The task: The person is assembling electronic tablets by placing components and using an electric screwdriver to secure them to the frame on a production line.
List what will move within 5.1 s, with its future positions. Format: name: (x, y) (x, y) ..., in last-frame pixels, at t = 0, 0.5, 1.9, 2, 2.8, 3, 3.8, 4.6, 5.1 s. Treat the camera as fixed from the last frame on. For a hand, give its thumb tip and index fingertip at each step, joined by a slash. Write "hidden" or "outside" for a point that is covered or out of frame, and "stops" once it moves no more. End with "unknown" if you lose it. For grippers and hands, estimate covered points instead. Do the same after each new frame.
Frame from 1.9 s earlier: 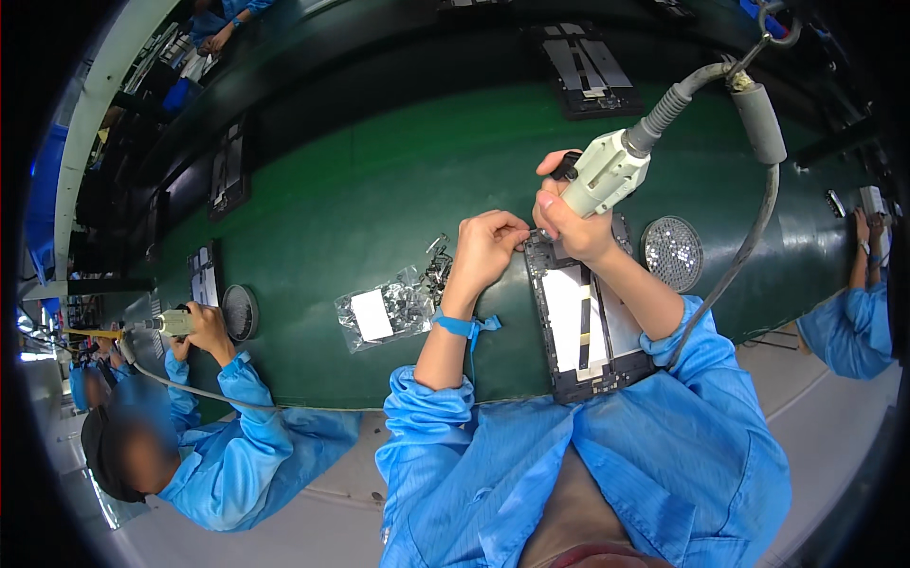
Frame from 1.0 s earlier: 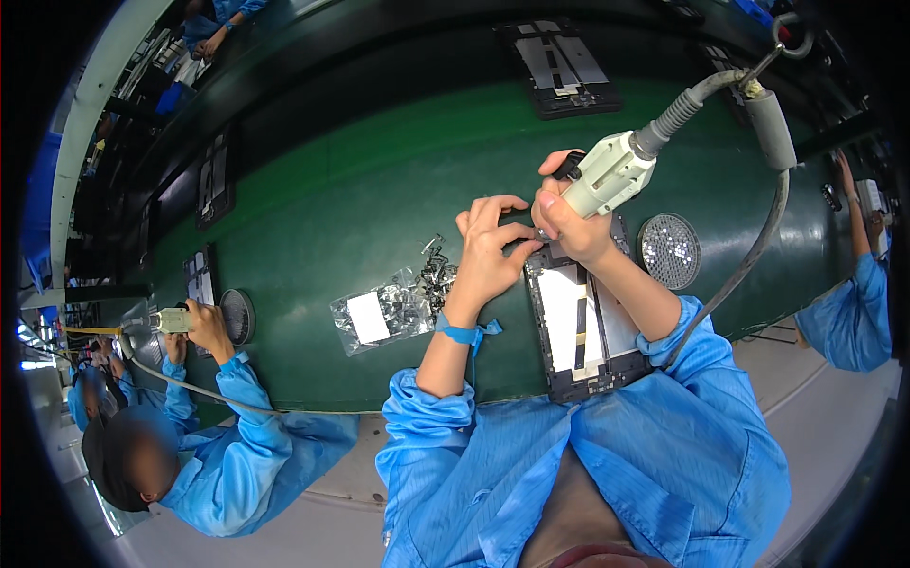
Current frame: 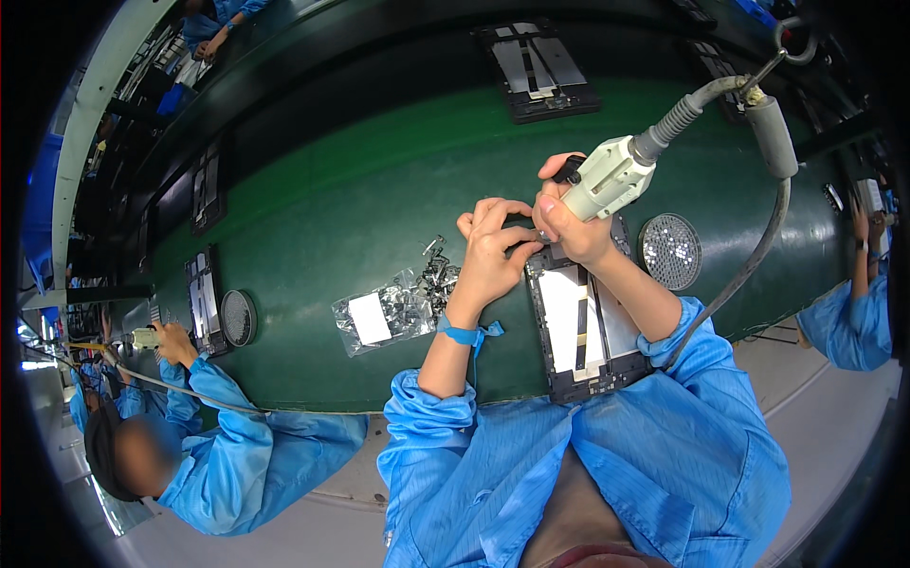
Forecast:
white corded electric screwdriver: (610, 177) (611, 178) (576, 176) (575, 178) (560, 191) (552, 194) (754, 146) (796, 179) (754, 202)
black tablet frame with silver panels: (587, 312) (587, 312) (587, 312) (587, 312) (587, 312) (587, 312) (591, 230) (645, 75) (645, 75)
black tablet frame with silver panels: (539, 70) (539, 70) (539, 70) (539, 70) (539, 70) (539, 70) (539, 70) (436, 82) (443, 86)
left hand: (537, 248)/(536, 242) (538, 249)/(537, 241) (518, 233)/(517, 228) (517, 232)/(517, 228) (514, 231)/(513, 229) (510, 231)/(509, 229) (553, 259)/(507, 218) (422, 108)/(384, 118) (401, 98)/(393, 104)
right hand: (540, 200)/(542, 171) (541, 201)/(543, 172) (517, 204)/(517, 177) (516, 205)/(517, 177) (508, 212)/(518, 190) (504, 212)/(514, 188) (692, 129)/(690, 90) (751, 162)/(749, 135) (708, 196)/(717, 176)

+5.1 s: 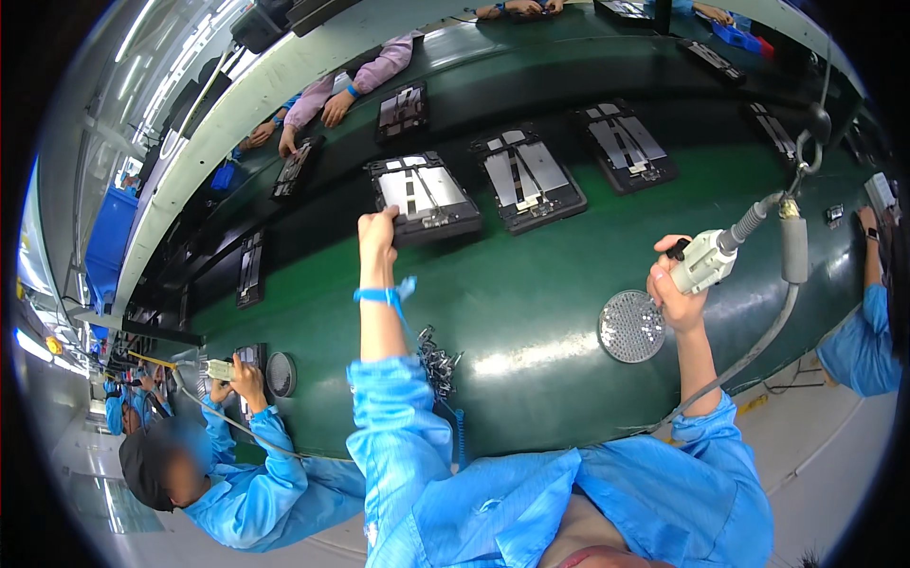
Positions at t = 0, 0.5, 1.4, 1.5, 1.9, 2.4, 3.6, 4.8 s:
white corded electric screwdriver: (704, 261) (718, 263) (684, 266) (683, 266) (680, 267) (690, 270) (684, 269) (681, 264)
black tablet frame with silver panels: (424, 199) (518, 294) (543, 367) stops
left hand: (395, 210)/(392, 213) (490, 317)/(467, 305) (511, 397)/(494, 369) (510, 395)/(494, 371) (509, 394)/(494, 372) (536, 383)/(527, 364) (604, 321)/(606, 318) (423, 346)/(422, 339)
right hand: (652, 268)/(660, 244) (668, 268)/(676, 246) (632, 275)/(638, 255) (631, 274)/(637, 255) (629, 277)/(635, 258) (641, 277)/(647, 259) (635, 276)/(641, 258) (635, 272)/(642, 247)

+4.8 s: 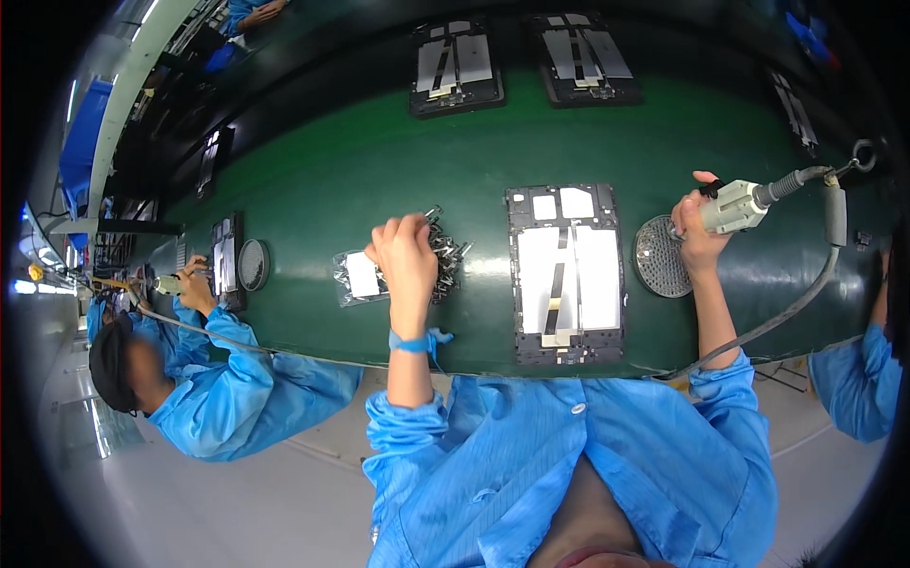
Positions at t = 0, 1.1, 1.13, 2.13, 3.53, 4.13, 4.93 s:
white corded electric screwdriver: (734, 207) (702, 163) (699, 163) (563, 146) (542, 153) (717, 127) (734, 174)
black tablet frame with silver panels: (567, 274) (567, 274) (567, 274) (567, 274) (567, 274) (576, 203) (614, 53)
black tablet frame with silver panels: (586, 60) (586, 60) (586, 60) (586, 60) (586, 60) (586, 60) (452, 65)
left hand: (426, 228)/(426, 221) (501, 189)/(503, 191) (504, 189)/(506, 191) (509, 204)/(508, 204) (473, 192)/(474, 183) (543, 222)/(525, 186) (441, 93)/(408, 99)
right hand: (685, 198)/(697, 175) (639, 162)/(645, 133) (635, 160)/(640, 131) (498, 167)/(499, 147) (485, 178)/(491, 155) (630, 115)/(636, 85) (673, 170)/(687, 147)

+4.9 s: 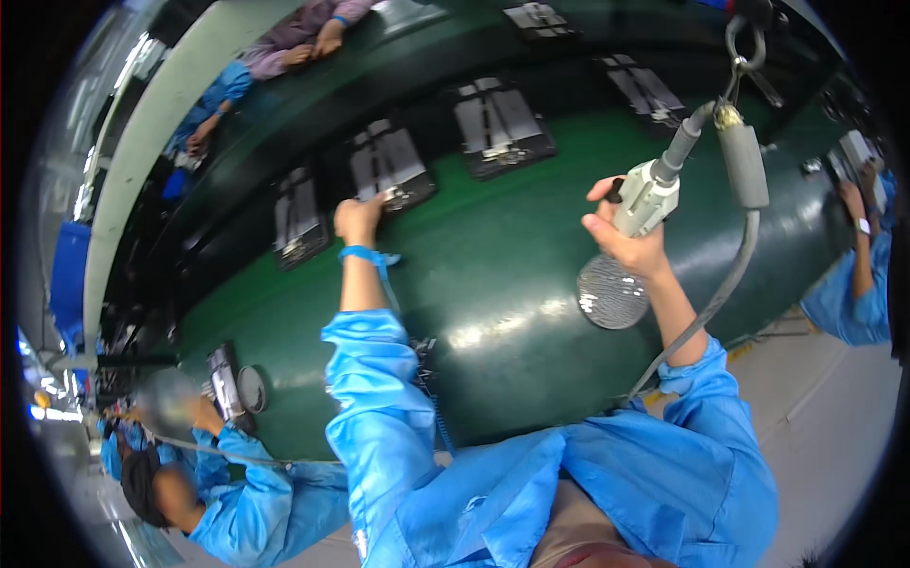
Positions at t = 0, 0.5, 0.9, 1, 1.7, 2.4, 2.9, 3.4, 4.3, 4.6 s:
white corded electric screwdriver: (646, 197) (654, 236) (651, 230) (650, 228) (650, 230) (653, 242) (650, 233) (641, 222) (632, 215) (634, 217)
black tablet frame with silver panels: (387, 168) (415, 192) (511, 337) (514, 342) (520, 342) (521, 349) stops
left hand: (383, 198)/(357, 210) (394, 223)/(390, 220) (501, 393)/(471, 364) (509, 400)/(475, 371) (496, 383)/(476, 366) (499, 390)/(478, 369) (457, 372)/(450, 359) (405, 318)/(398, 318) (373, 311)/(376, 311) (369, 313)/(373, 313)
right hand: (589, 218)/(595, 192) (599, 251)/(603, 230) (599, 244)/(602, 225) (599, 242)/(602, 223) (600, 245)/(600, 226) (599, 242)/(610, 224) (600, 244)/(602, 226) (588, 242)/(594, 207) (580, 241)/(580, 206) (583, 241)/(581, 206)

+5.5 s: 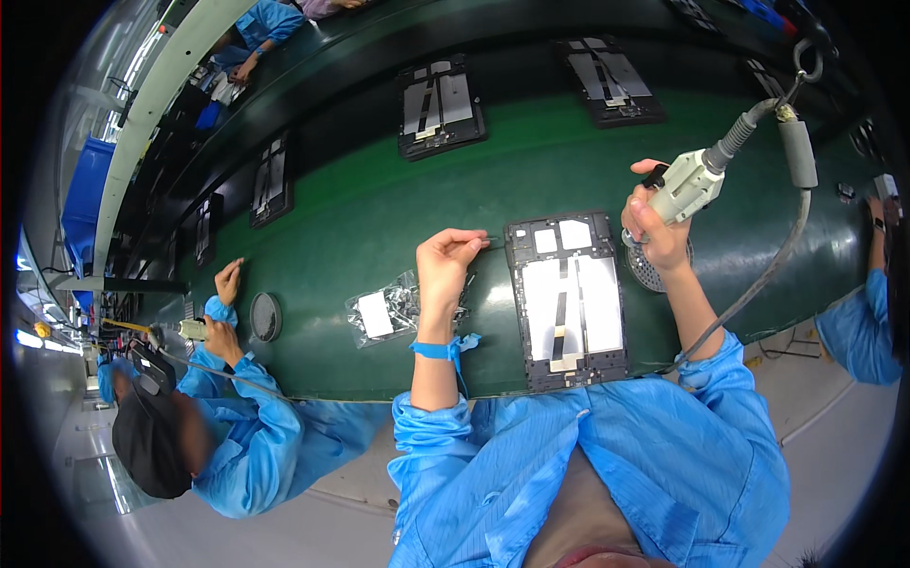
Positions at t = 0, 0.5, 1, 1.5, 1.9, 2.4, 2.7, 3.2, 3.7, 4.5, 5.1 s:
white corded electric screwdriver: (687, 186) (661, 189) (593, 187) (562, 191) (559, 191) (535, 201) (538, 199) (561, 198) (621, 180) (728, 179) (729, 185)
black tablet frame with silver panels: (270, 179) (270, 179) (270, 179) (270, 179) (270, 179) (270, 179) (270, 179) (270, 179) (270, 179) (315, 302) (309, 312)
small black and silver component: (491, 239) (519, 225) (525, 239) (523, 246) (523, 247) hidden hidden hidden hidden hidden hidden
left hand: (477, 237)/(480, 230) (510, 227)/(509, 224) (516, 245)/(519, 240) (518, 247)/(520, 244) (518, 247)/(519, 244) (516, 244)/(518, 240) (517, 244)/(516, 241) (520, 245)/(520, 239) (507, 240)/(502, 227) (309, 338)/(299, 335) (307, 341)/(316, 339)
right hand: (633, 201)/(636, 167) (605, 208)/(607, 173) (534, 210)/(534, 184) (505, 215)/(507, 192) (503, 216)/(505, 194) (486, 226)/(492, 206) (487, 223)/(493, 200) (509, 223)/(516, 202) (568, 207)/(567, 178) (684, 195)/(692, 161) (684, 199)/(694, 163)

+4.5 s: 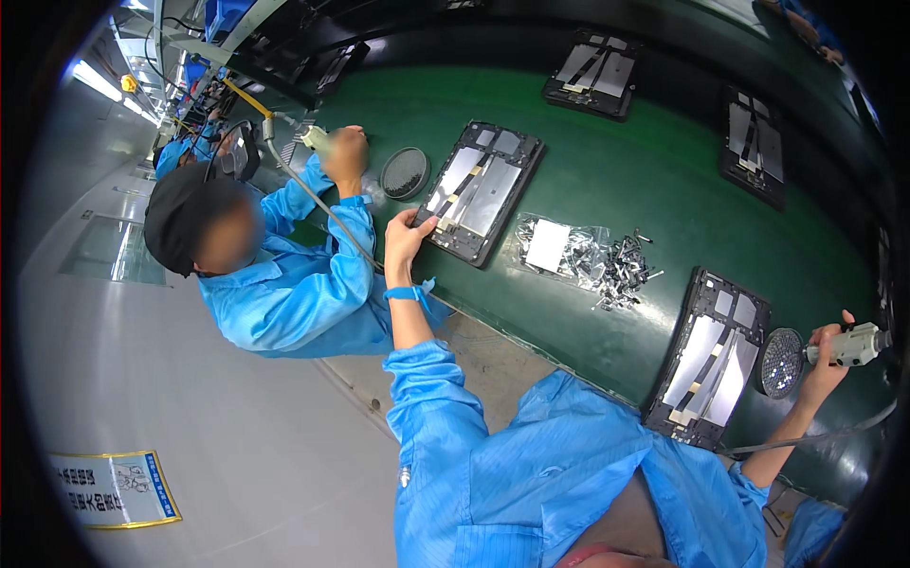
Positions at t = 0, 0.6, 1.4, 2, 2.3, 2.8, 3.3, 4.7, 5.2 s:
white corded electric screwdriver: (855, 345) (852, 349) (856, 362) (842, 393) (831, 377) (823, 378) (818, 382) (822, 377) (822, 374)
black tablet frame with silver panels: (479, 192) (490, 197) (682, 273) (734, 335) (779, 362) (734, 325) (727, 322) (760, 327) (767, 320)
left hand: (435, 220)/(422, 211) (445, 223)/(449, 225) (593, 303)/(598, 283) (658, 334)/(639, 322) (708, 368)/(719, 350) (665, 303)/(667, 282) (655, 301)/(649, 279) (688, 317)/(688, 301) (687, 312)/(689, 300)
right hand: (825, 331)/(842, 311) (823, 334)/(842, 313) (825, 338)/(840, 326) (815, 365)/(828, 353) (804, 350)/(818, 339) (797, 351)/(809, 341) (788, 357)/(802, 345) (794, 351)/(807, 340) (792, 348)/(807, 335)

